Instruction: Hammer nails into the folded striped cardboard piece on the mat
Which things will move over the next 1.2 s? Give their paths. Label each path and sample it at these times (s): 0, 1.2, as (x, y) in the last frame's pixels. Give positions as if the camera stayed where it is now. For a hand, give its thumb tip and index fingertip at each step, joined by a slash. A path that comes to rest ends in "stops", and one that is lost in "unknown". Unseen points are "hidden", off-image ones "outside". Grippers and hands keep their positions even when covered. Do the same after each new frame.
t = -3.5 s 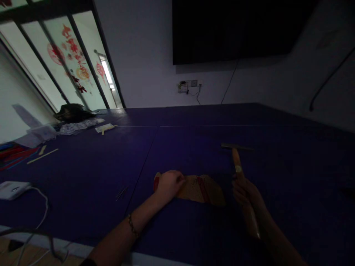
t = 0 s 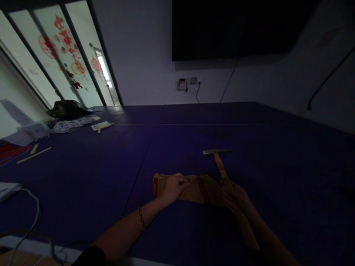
wooden-handled hammer: (229, 188) (212, 202)
right hand: (223, 187)/(221, 185) (218, 230)/(210, 217)

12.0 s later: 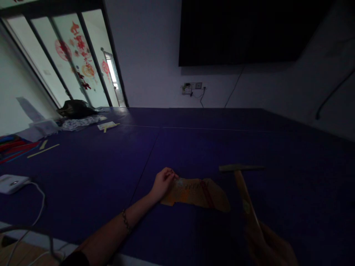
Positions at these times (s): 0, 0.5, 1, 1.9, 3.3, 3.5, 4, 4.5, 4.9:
wooden-handled hammer: hidden (240, 185) (236, 187) (239, 188) (239, 188) (223, 193) (203, 202) (203, 203) (245, 191)
left hand: (175, 174)/(174, 175) (189, 194)/(189, 185) (189, 189)/(188, 192) (185, 188)/(185, 184) (185, 187)/(183, 189) stops

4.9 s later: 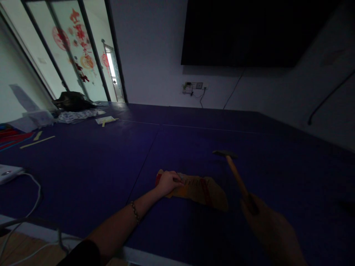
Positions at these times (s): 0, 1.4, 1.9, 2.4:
wooden-handled hammer: (242, 188) (270, 193) (268, 195) (275, 202)
left hand: (183, 186)/(180, 186) (183, 186)/(180, 187) (183, 186)/(180, 187) (180, 185)/(180, 177)
right hand: (244, 202)/(243, 200) (267, 195)/(270, 200) (266, 196)/(270, 201) (228, 187)/(223, 183)

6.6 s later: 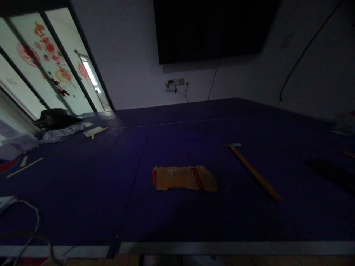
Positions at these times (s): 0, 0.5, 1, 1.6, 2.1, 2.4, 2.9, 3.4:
folded red-striped cardboard piece: (184, 178) (184, 178) (184, 178) (183, 179) (189, 175) (205, 175) (234, 179) (240, 176)

